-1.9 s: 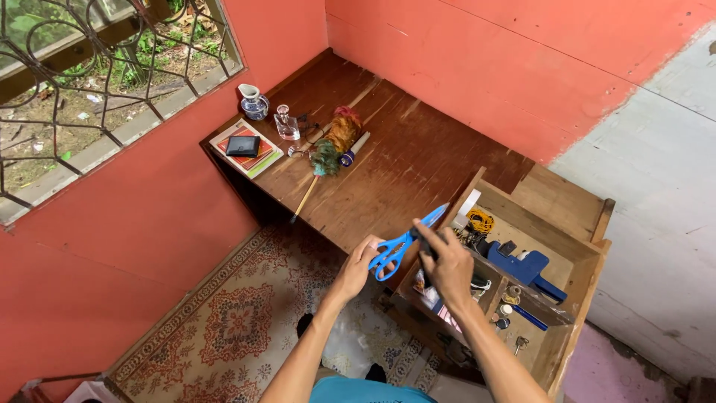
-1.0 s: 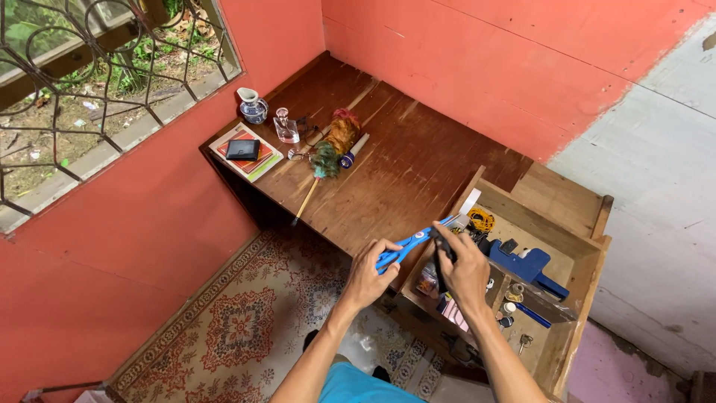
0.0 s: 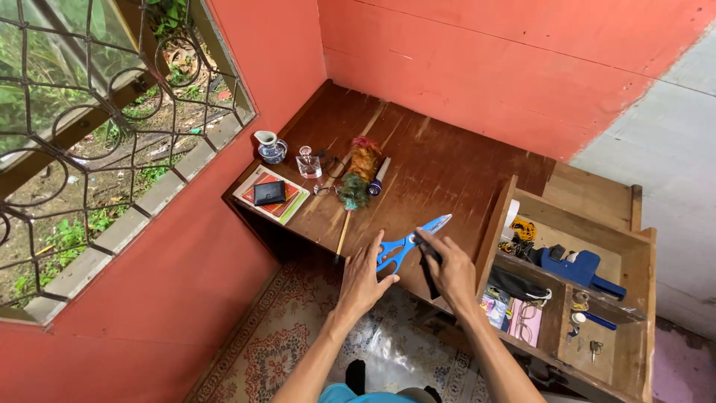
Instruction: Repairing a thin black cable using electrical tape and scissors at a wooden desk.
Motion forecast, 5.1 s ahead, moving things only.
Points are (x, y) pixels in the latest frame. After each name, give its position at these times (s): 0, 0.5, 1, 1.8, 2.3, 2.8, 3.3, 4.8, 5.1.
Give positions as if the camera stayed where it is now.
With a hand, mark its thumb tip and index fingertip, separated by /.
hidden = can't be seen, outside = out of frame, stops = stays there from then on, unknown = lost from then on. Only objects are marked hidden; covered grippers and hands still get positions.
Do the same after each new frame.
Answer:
blue scissors: (406, 244) (392, 244) (391, 239) (425, 250) (457, 277) (471, 302) (462, 309) (456, 299) (451, 295)
black cloth: (427, 260) (432, 243) (406, 251) (448, 257) (500, 268) (513, 300) (511, 296) (480, 312) (479, 302)
left hand: (396, 279)/(378, 230) (375, 279)/(371, 235) (379, 264)/(377, 236) (396, 245)/(407, 262) (423, 274)/(438, 287) (434, 302)/(450, 314) (423, 309)/(441, 318) (430, 298)/(441, 307) (423, 294)/(435, 305)
right hand: (424, 253)/(420, 228) (429, 233)/(435, 225) (399, 247)/(406, 235) (441, 255)/(440, 233) (494, 265)/(501, 246) (508, 302)/(508, 282) (504, 289)/(510, 274) (477, 324)/(468, 299) (476, 308)/(469, 289)

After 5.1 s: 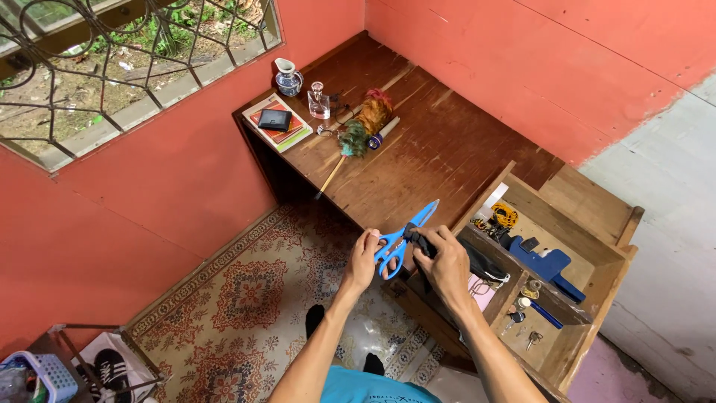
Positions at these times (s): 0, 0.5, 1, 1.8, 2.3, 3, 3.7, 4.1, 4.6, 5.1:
blue scissors: (402, 238) (391, 227) (367, 189) (345, 170) (342, 161) (336, 162) (343, 164) (351, 165) stops
black cloth: (421, 243) (397, 230) (397, 183) (394, 166) (365, 164) (367, 165) (376, 169) (379, 165) (367, 169) (358, 169)
left hand: (376, 231)/(385, 244) (365, 218)/(373, 233) (343, 180)/(347, 196) (317, 159)/(326, 176) (312, 152)/(329, 163) (308, 151)/(326, 164) (317, 153)/(332, 166) (325, 155)/(339, 169) stops
right hand: (417, 248)/(414, 229) (394, 236)/(389, 213) (394, 182)/(398, 162) (397, 161)/(405, 137) (363, 168)/(367, 143) (365, 164)/(371, 142) (374, 172)/(382, 149) (374, 163)/(385, 145) (362, 170)/(366, 156) (353, 168)/(359, 153)

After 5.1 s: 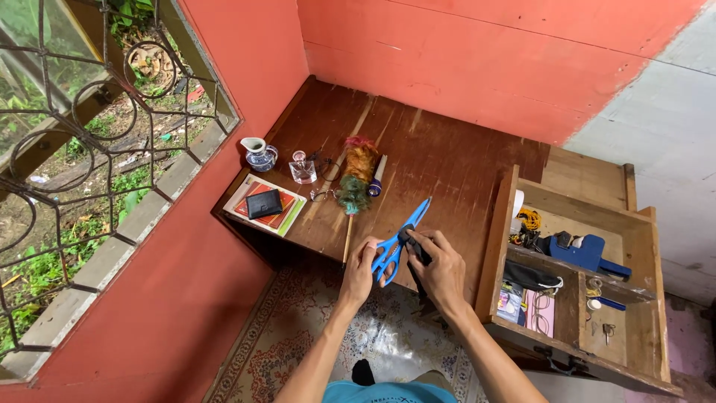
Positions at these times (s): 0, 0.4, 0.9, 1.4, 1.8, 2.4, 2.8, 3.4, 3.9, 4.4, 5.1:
blue scissors: (397, 242) (403, 239) (405, 240) (397, 247) (416, 256) (487, 297) (546, 355) (563, 378) (559, 372) (570, 383) (573, 375)
black cloth: (415, 250) (422, 261) (423, 267) (416, 261) (434, 265) (535, 283) (596, 335) (603, 358) (596, 399) (601, 387) (609, 373)
left hand: (373, 240)/(389, 252) (390, 255)/(396, 251) (389, 249)/(397, 252) (368, 247)/(387, 257) (385, 251)/(403, 264) (448, 297)/(471, 306) (505, 357)/(528, 363) (528, 387)/(546, 389) outside/(540, 370) outside/(545, 383) outside/(542, 375)
right hand: (409, 250)/(410, 231) (422, 239)/(414, 243) (423, 244)/(415, 241) (410, 261)/(406, 239) (430, 266)/(426, 247) (526, 281)/(525, 259) (586, 327)/(587, 309) (597, 357)/(598, 337) (584, 400)/(582, 381) (592, 372)/(585, 351) (607, 350)/(595, 336)

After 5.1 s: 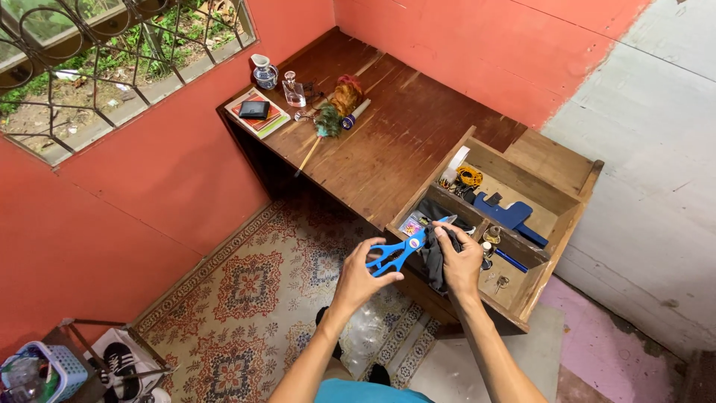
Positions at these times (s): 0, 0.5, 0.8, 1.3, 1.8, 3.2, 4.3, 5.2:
blue scissors: (407, 245) (411, 242) (407, 239) (386, 219) (373, 197) (378, 187) (371, 190) (371, 188)
black cloth: (436, 252) (435, 240) (438, 227) (420, 209) (411, 191) (373, 204) stops
left hand: (401, 276)/(384, 241) (400, 265)/(394, 250) (397, 262)/(391, 248) (374, 240)/(369, 228) (360, 215)/(356, 202) (362, 204)/(359, 190) stops
right hand: (438, 231)/(436, 223) (429, 244)/(432, 224) (434, 231)/(440, 211) (419, 212)/(420, 193) (407, 190)/(412, 172) (367, 215)/(369, 192) (363, 212)/(359, 187) (366, 216)/(363, 189)

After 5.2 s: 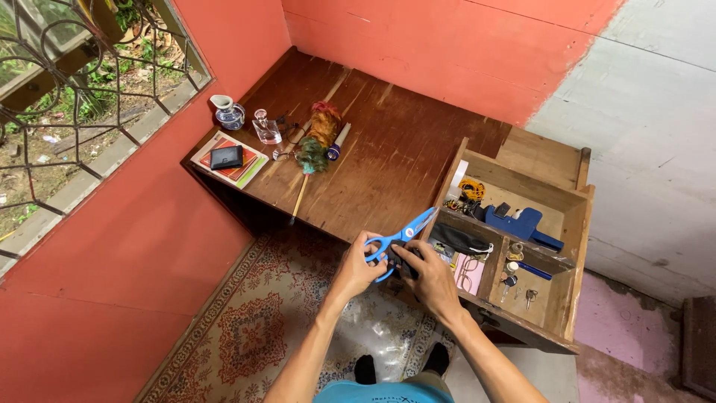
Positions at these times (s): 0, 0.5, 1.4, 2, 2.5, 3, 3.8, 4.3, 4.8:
black cloth: (404, 262) (409, 258) (412, 258) (408, 259) (405, 263) (405, 264) (418, 260) (432, 251) (415, 264)
right hand: (403, 274)/(395, 246) (404, 269)/(399, 244) (408, 266)/(405, 246) (408, 265)/(407, 245) (405, 272)/(403, 252) (406, 273)/(402, 253) (414, 267)/(408, 240) (426, 248)/(427, 232) (422, 269)/(410, 252)

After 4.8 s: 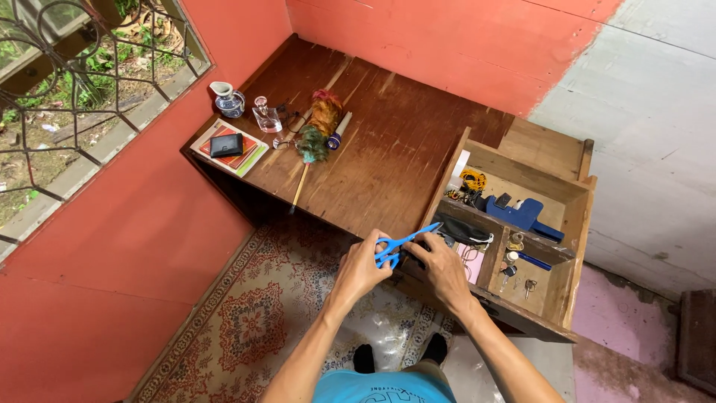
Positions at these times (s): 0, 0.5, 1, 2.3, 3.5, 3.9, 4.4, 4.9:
blue scissors: (402, 242) (402, 241) (402, 241) (400, 240) (412, 248) (414, 252) (417, 253) (455, 260)
black cloth: (412, 256) (408, 262) (408, 261) (440, 239) (434, 238) (467, 225) (471, 239) (501, 275)
left hand: (387, 263)/(384, 240) (387, 262)/(387, 239) (387, 259)/(387, 239) (389, 261)/(382, 242) (401, 264)/(408, 251) (403, 272)/(409, 253) (397, 278)/(407, 256) (435, 268)/(446, 263)
right hand: (419, 261)/(407, 244) (408, 266)/(404, 247) (406, 267)/(403, 246) (434, 229)/(442, 219) (427, 244)/(427, 229) (464, 225)/(473, 205) (482, 225)/(480, 217) (508, 244)/(497, 246)

